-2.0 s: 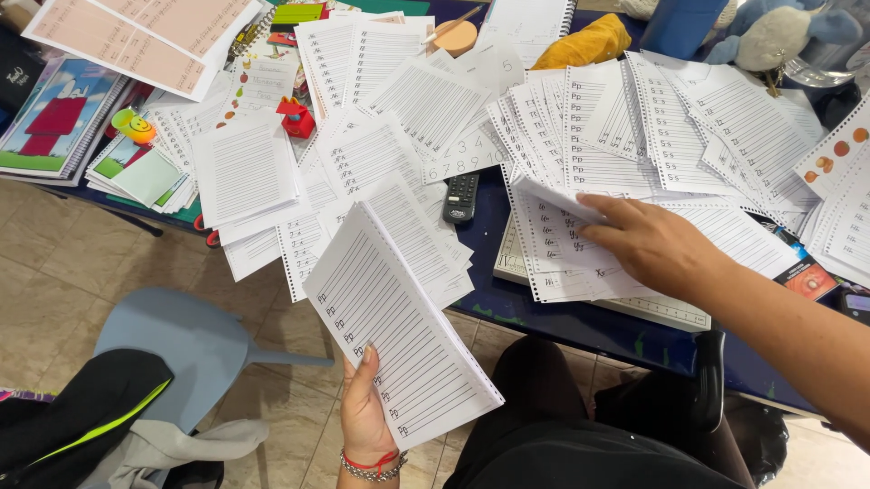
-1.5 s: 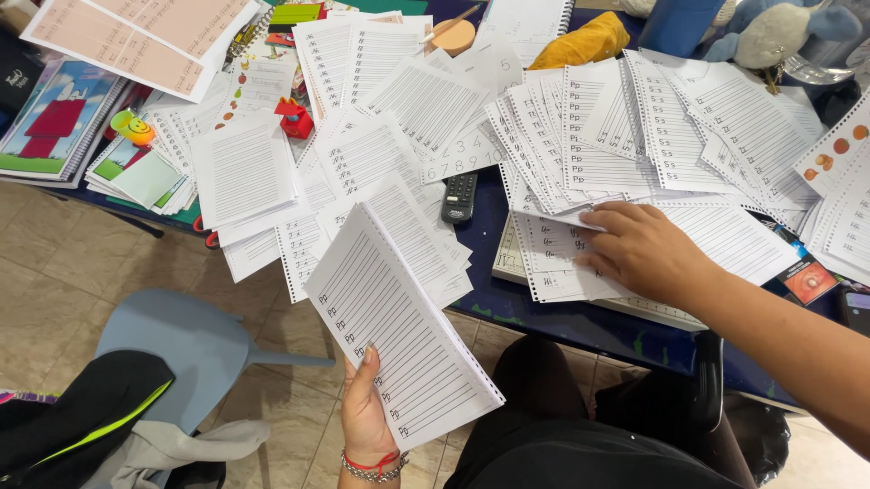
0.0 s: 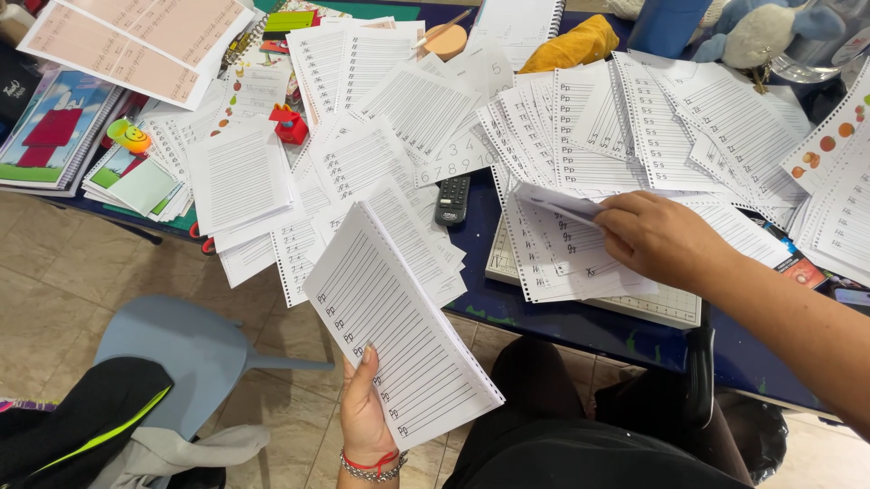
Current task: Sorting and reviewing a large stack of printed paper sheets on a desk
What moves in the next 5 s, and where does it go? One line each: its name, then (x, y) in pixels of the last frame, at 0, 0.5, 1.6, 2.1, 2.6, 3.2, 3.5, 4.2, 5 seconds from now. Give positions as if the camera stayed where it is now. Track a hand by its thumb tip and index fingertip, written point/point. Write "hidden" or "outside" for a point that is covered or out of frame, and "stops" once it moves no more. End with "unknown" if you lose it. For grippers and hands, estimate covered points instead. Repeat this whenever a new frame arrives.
bunch of loose letter worksheets topped by Mm sheet: (633, 231) (634, 233) (635, 232) (638, 241) (637, 245) (642, 234) (642, 237) (641, 242) (642, 246)
right hand: (605, 235)/(596, 226) (600, 261)/(595, 240) (623, 241)/(618, 227) (598, 272)/(604, 266) (600, 311)/(598, 274) (632, 253)/(621, 234) (632, 267)/(636, 267) (594, 277)/(581, 266) (591, 303)/(601, 287)

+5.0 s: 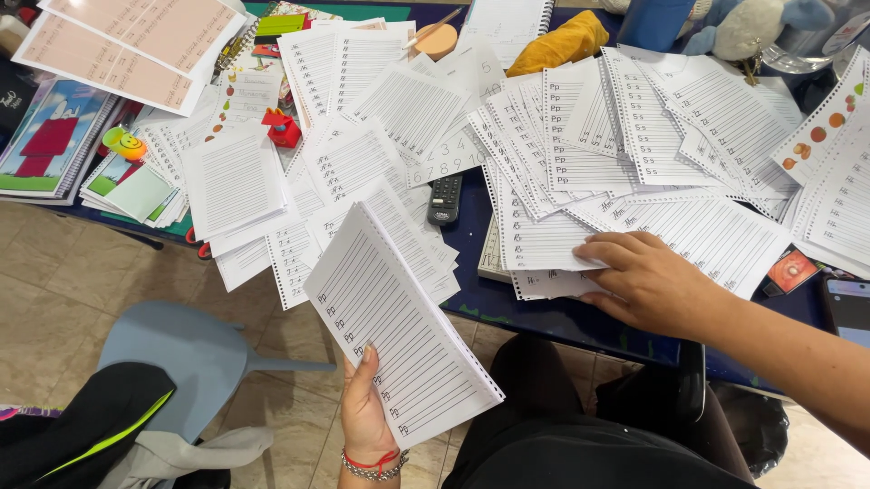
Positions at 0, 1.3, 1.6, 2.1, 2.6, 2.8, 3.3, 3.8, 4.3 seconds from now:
right hand: (586, 299)/(595, 282) (614, 256)/(595, 220) (574, 293)/(561, 249) (597, 251)/(606, 232) (564, 303)/(569, 276) (569, 298)/(567, 279) (581, 277)/(581, 268) (607, 265)/(596, 259) (578, 282)/(577, 276)

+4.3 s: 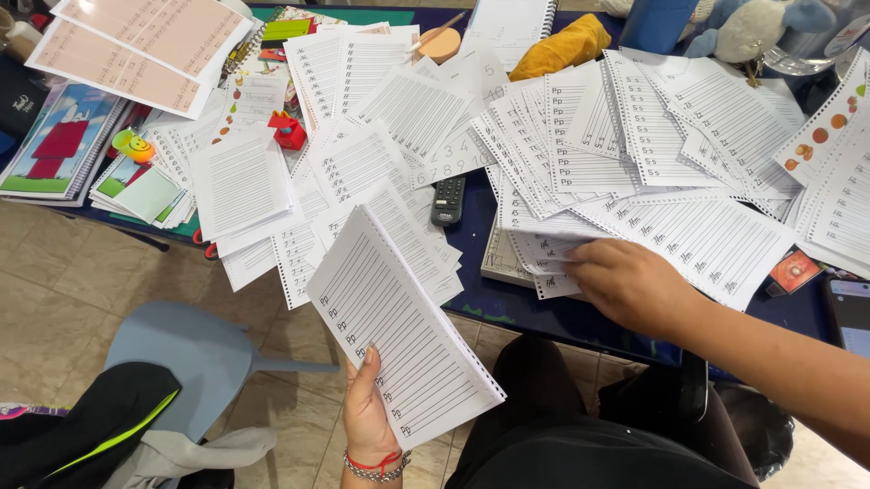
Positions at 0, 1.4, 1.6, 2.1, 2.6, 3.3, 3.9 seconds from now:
stack of Pp handwriting worksheets: (398, 331) (400, 331) (400, 329) (402, 329) (399, 331) (295, 348) (410, 344)
bunch of loose letter worksheets topped by Mm sheet: (639, 242) (640, 236) (640, 234) (640, 243) (640, 236) (650, 248) (651, 259)
left hand: (371, 352)/(362, 316) (373, 351)/(363, 316) (373, 350)/(364, 314) (374, 351)/(364, 316) (371, 352)/(363, 318) (284, 374)/(280, 349) (381, 365)/(364, 325)
right hand: (577, 282)/(577, 276) (593, 274)/(596, 267) (607, 261)/(594, 248) (580, 299)/(594, 282) (587, 262)/(598, 256) (607, 279)/(590, 270) (623, 393)/(591, 347)

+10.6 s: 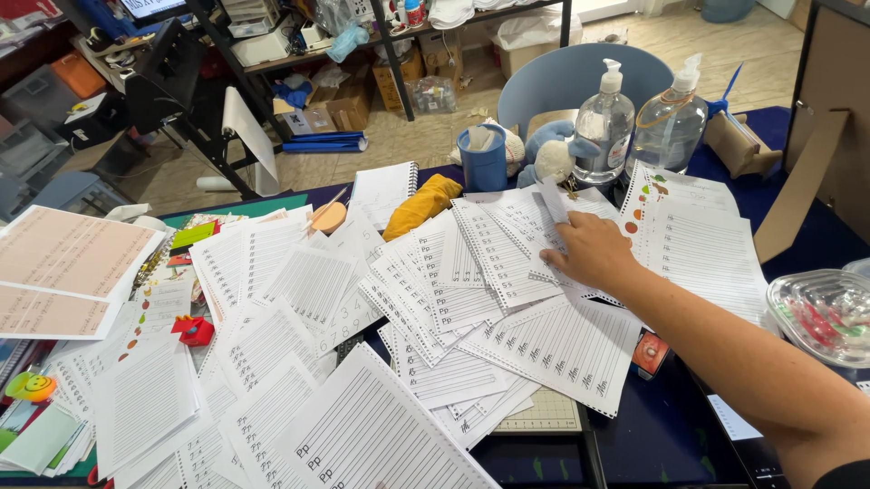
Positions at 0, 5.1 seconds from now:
right hand: (548, 253)/(560, 231) (548, 270)/(543, 250)

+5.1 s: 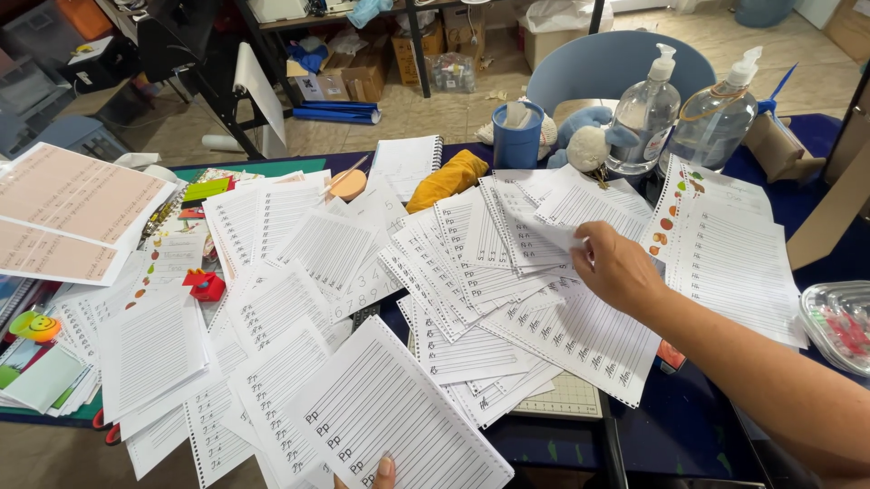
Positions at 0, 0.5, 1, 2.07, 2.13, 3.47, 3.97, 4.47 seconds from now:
stack of Pp handwriting worksheets: hidden hidden (393, 430) hidden hidden hidden (432, 416) (413, 425)
fanned pile of perforated letter worksheets: (571, 224) (575, 224) (575, 223) (583, 217) (588, 220) (583, 215) (578, 223) (580, 230)
right hand: (577, 257)/(574, 236) (539, 267)/(538, 245) (559, 248)/(542, 239) (551, 251)/(549, 253) (531, 265)/(545, 251) (550, 262)/(546, 262) (549, 268)/(536, 262) (541, 276)/(531, 268)

